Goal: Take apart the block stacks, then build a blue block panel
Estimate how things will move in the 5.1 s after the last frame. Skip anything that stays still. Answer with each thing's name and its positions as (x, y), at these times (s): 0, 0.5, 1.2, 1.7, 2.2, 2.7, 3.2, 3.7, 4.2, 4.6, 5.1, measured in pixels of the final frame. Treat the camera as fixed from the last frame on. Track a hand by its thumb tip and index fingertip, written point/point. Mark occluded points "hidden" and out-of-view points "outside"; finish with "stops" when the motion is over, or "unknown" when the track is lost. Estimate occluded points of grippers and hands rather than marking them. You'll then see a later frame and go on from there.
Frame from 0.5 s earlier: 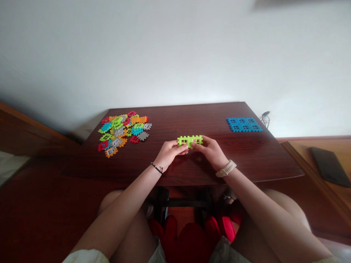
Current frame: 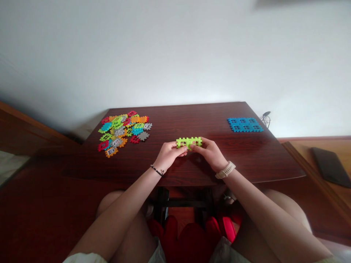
lime green two-block panel: (189, 142) (189, 142) (188, 145) (184, 143) (183, 144) (188, 136) (185, 136) stops
left hand: (190, 148)/(188, 148) (189, 148)/(188, 147) (188, 144)/(186, 144) (185, 142)/(183, 142) (185, 142)/(183, 142) (184, 142)/(180, 144) (181, 143)/(178, 145) (177, 142)/(176, 143) stops
right hand: (189, 146)/(190, 145) (189, 145)/(189, 144) (186, 147)/(188, 148) (185, 147)/(186, 147) (185, 147)/(186, 150) (190, 140)/(189, 142) (192, 141)/(192, 144) (196, 140)/(196, 139) stops

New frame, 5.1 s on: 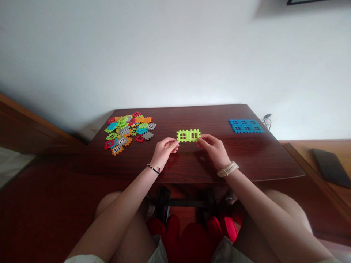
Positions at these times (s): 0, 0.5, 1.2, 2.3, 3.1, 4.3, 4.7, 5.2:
lime green window block: (112, 136) (112, 136) (112, 136) hidden (123, 127) (170, 140) (173, 141) (174, 142)
left hand: (180, 142)/(178, 143) (180, 142)/(178, 143) (174, 142)/(172, 143) (117, 137)/(113, 134) (124, 129)/(120, 126) (174, 140)/(171, 135) (176, 141)/(174, 137) (176, 140)/(176, 137)

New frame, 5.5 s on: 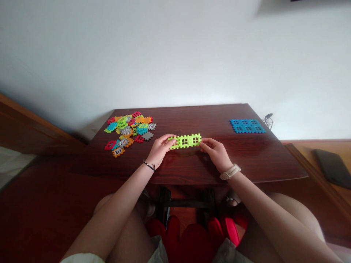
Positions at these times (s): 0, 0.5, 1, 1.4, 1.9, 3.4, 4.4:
left hand: (177, 140)/(177, 138) (176, 140)/(175, 138) (177, 142)/(176, 139) (180, 145)/(178, 138) (181, 144)/(178, 137) (184, 145)/(179, 140) (186, 144)/(181, 143)

